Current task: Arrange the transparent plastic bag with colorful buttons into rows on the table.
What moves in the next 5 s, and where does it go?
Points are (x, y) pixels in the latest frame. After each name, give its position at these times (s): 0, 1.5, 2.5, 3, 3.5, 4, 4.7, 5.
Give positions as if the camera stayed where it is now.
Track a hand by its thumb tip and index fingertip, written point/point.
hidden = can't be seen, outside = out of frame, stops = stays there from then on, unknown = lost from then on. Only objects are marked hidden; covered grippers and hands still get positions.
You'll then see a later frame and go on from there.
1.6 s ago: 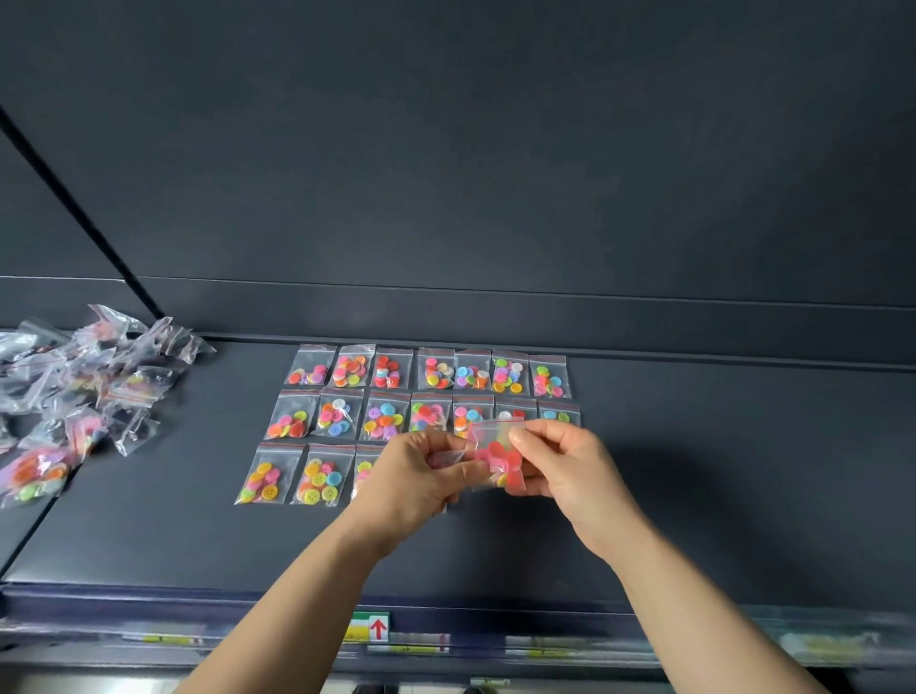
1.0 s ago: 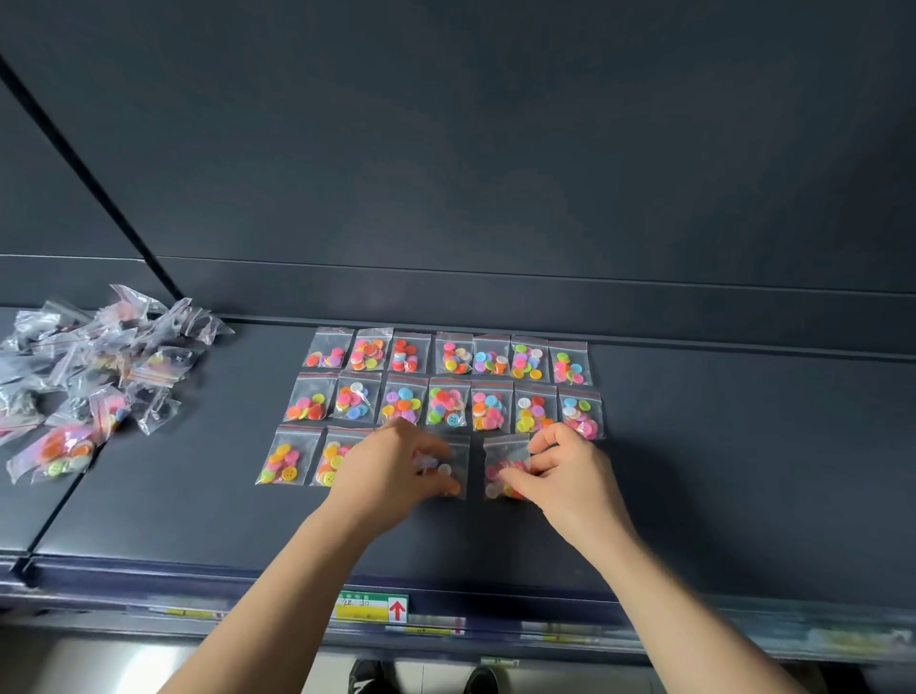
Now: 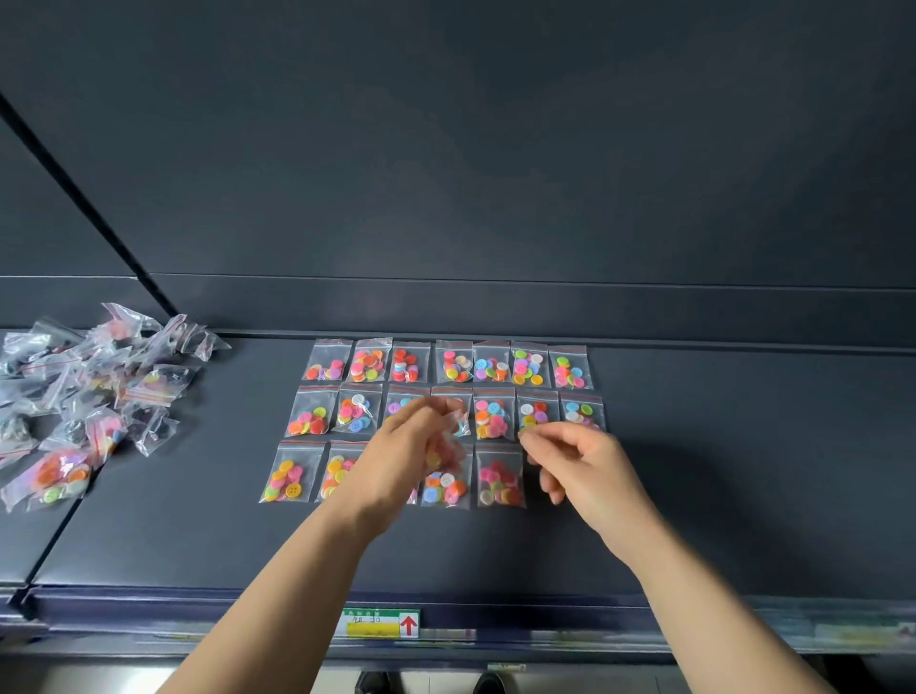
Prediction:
clear bag of mostly pink buttons: (444, 446) (553, 478) stops
clear bag of red, pink and blue buttons: (113, 331) (113, 331) (113, 331) (113, 331) (113, 331) (113, 331) (85, 332) (39, 365)
left hand: (447, 412)/(465, 420) (516, 474)/(511, 437) (445, 413)/(442, 415) (68, 460)/(66, 472) outside outside outside (1, 452)/(1, 440)
right hand: (523, 439)/(516, 439) (563, 478)/(564, 472) (545, 405)/(542, 391) (261, 384)/(253, 374) (40, 415)/(37, 409) (34, 406)/(24, 397) (84, 330)/(85, 338) (18, 356)/(39, 362)

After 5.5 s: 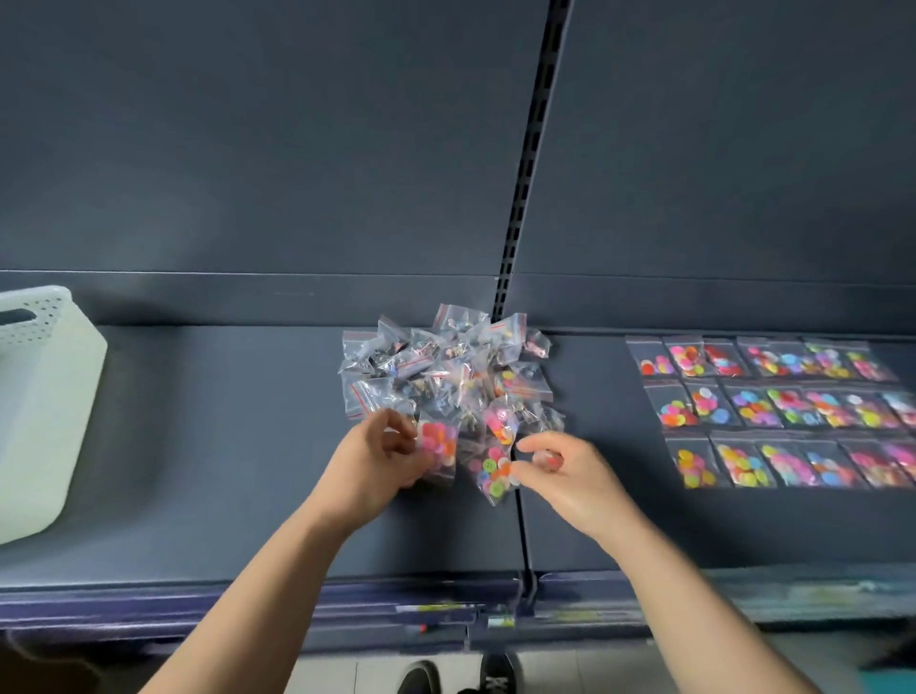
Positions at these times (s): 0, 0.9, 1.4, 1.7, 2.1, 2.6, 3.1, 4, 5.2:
clear bag of pink, purple and orange buttons: (437, 445) (571, 439) outside outside outside outside outside outside outside
clear bag of green, red and white buttons: (492, 471) (674, 469) outside outside outside outside outside outside (857, 480)
left hand: (436, 455)/(415, 444) (567, 442)/(570, 432) outside outside outside outside outside outside (791, 483)/(781, 498)
right hand: (513, 463)/(511, 447) (673, 480)/(662, 465) outside outside outside outside outside outside (822, 486)/(801, 488)

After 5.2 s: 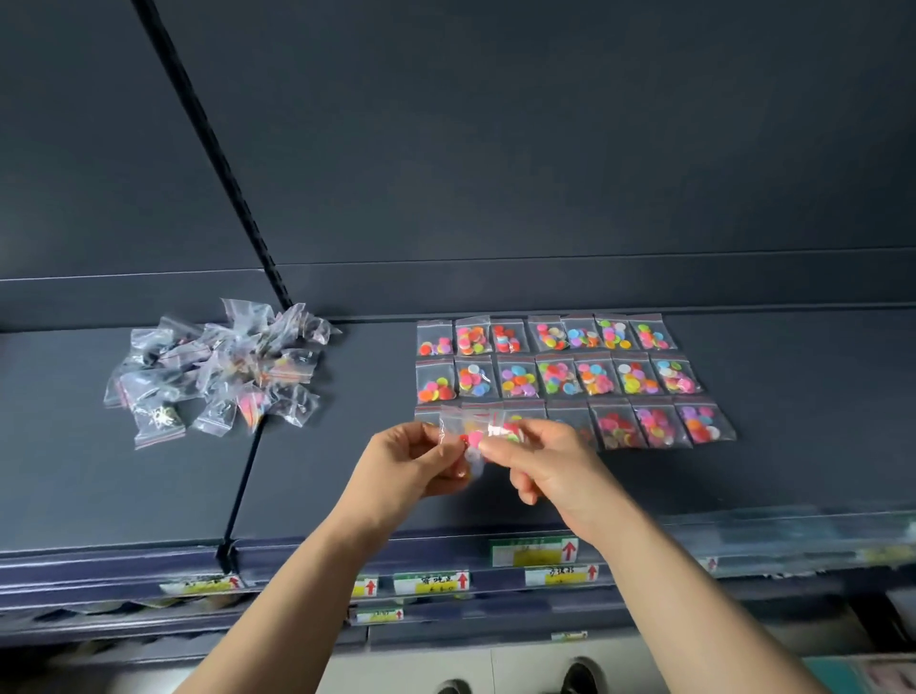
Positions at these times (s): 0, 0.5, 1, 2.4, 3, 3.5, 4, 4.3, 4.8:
clear bag of white, pink and red buttons: (467, 436) (441, 491) (435, 497) (439, 508) stops
clear bag of green, red and white buttons: (505, 432) (477, 461) (486, 461) (500, 477) (490, 492) stops
clear bag of red, pink and blue buttons: hidden hidden hidden hidden (535, 471) (559, 452) (564, 458) (550, 415) (568, 433)
left hand: (460, 440)/(460, 455) (435, 481)/(416, 478) (432, 488)/(408, 476) (483, 447)/(486, 447) (473, 463)/(469, 444) (522, 439)/(516, 451) (549, 430)/(538, 432) (552, 425)/(552, 424) (541, 428)/(546, 440)
right hand: (481, 440)/(485, 446) (452, 480)/(469, 449) (458, 475)/(478, 446) (511, 472)/(513, 478) (496, 490)/(515, 476) (551, 421)/(530, 419) (568, 439)/(558, 421) (569, 433)/(562, 421) (582, 448)/(595, 449)

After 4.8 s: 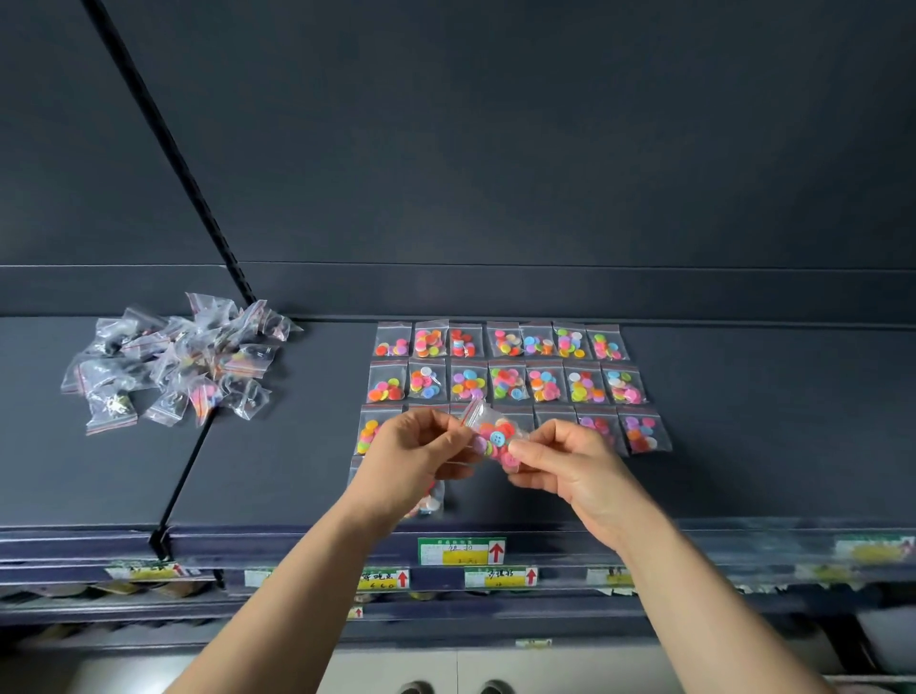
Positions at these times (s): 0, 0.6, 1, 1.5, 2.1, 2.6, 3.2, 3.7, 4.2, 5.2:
clear bag of red, pink and blue buttons: (494, 436) (486, 464) (477, 487) stops
left hand: (467, 430)/(471, 442) (461, 440)/(464, 445) (456, 454)/(464, 441) (459, 457)/(457, 441) (404, 419)/(402, 417) (89, 409)/(89, 412) (176, 355)/(171, 354) (170, 347)/(178, 331) (155, 333)/(163, 328) (152, 330)/(163, 328)
right hand: (506, 451)/(518, 453) (499, 472)/(503, 451) (487, 487)/(498, 481) (485, 485)/(493, 480) (493, 416)/(489, 412) (340, 334)/(334, 337) (225, 345)/(211, 340) (231, 351)/(227, 345) (231, 358)/(222, 351) (232, 336)/(219, 326)

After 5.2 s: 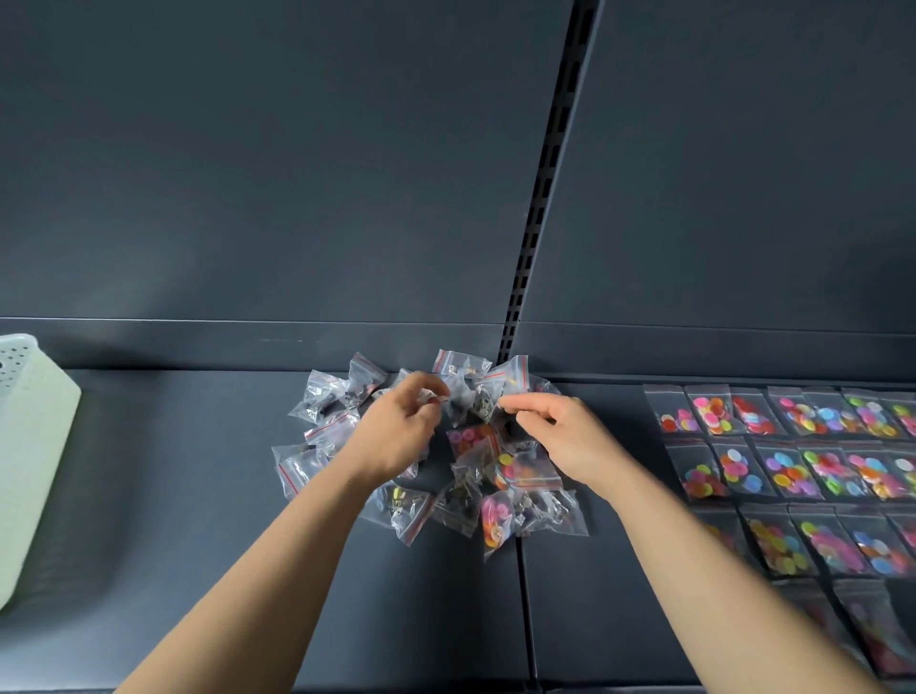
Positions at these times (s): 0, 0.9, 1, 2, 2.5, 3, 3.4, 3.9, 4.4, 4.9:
clear bag of pink, orange and yellow buttons: (495, 521) (495, 521) (495, 521) (495, 521) (470, 516) (566, 476) (798, 558) outside outside outside
clear bag of red and orange buttons: (472, 441) (412, 423) (405, 436) (427, 491) (371, 475) (419, 481) (729, 547) outside outside outside
clear bag of yellow, purple and orange buttons: (525, 467) (525, 467) (520, 468) (505, 472) hidden hidden hidden hidden hidden hidden
left hand: (436, 409)/(445, 404) (422, 401)/(420, 422) (438, 433)/(421, 441) (469, 494)/(458, 476) (392, 462)/(400, 452) (469, 484)/(468, 477) (782, 563)/(775, 579) outside outside outside/(880, 585)
right hand: (522, 414)/(496, 399) (518, 465)/(509, 431) (521, 482)/(517, 438) (503, 469)/(503, 473) (476, 493)/(488, 485) (574, 481)/(570, 481) (812, 579)/(837, 593) outside outside outside

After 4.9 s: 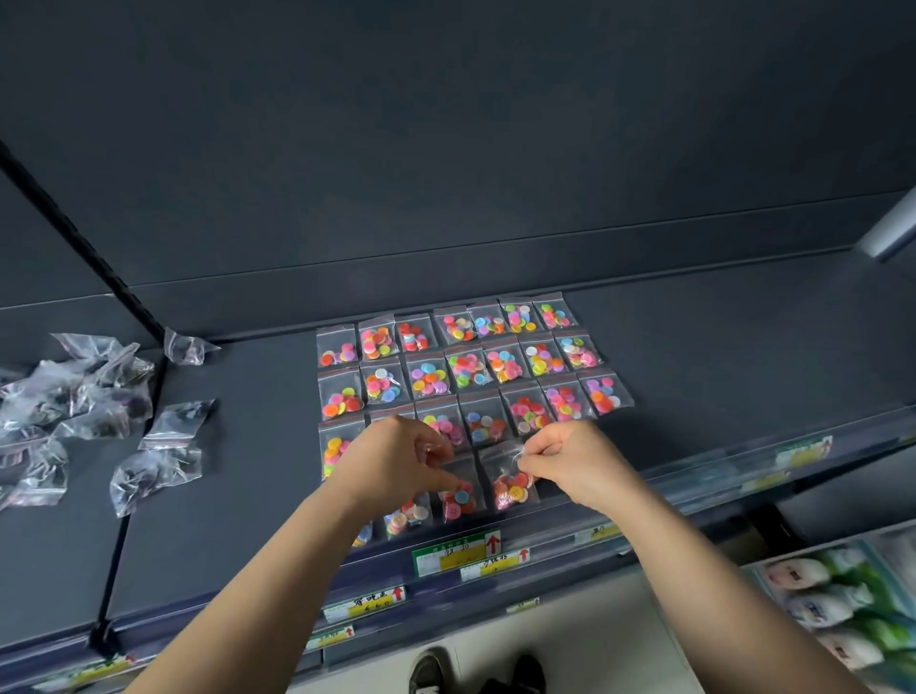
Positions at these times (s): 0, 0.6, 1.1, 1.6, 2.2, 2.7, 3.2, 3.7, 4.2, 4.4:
clear bag of red and orange buttons: (448, 424) (438, 426) (526, 402) (559, 414) (564, 427) (556, 467) (555, 467) (561, 474) stops
clear bag of yellow, purple and orange buttons: hidden hidden hidden hidden hidden hidden hidden (564, 407) (598, 403) (604, 402)
left hand: (467, 478)/(452, 450) (449, 424)/(456, 418) (511, 385)/(538, 367) (556, 421)/(558, 434) (537, 408)/(543, 420) (515, 455)/(501, 435) (516, 434)/(498, 427) (561, 373)/(580, 351) (595, 416)/(587, 409) (591, 408)/(590, 411)
right hand: (519, 458)/(519, 457) (525, 450)/(538, 462) (532, 404)/(532, 409) (563, 397)/(565, 408) (556, 415)/(561, 423) (556, 445)/(561, 452) (556, 447)/(569, 433) (565, 394)/(560, 402) (609, 395)/(606, 404) (611, 395)/(610, 405)

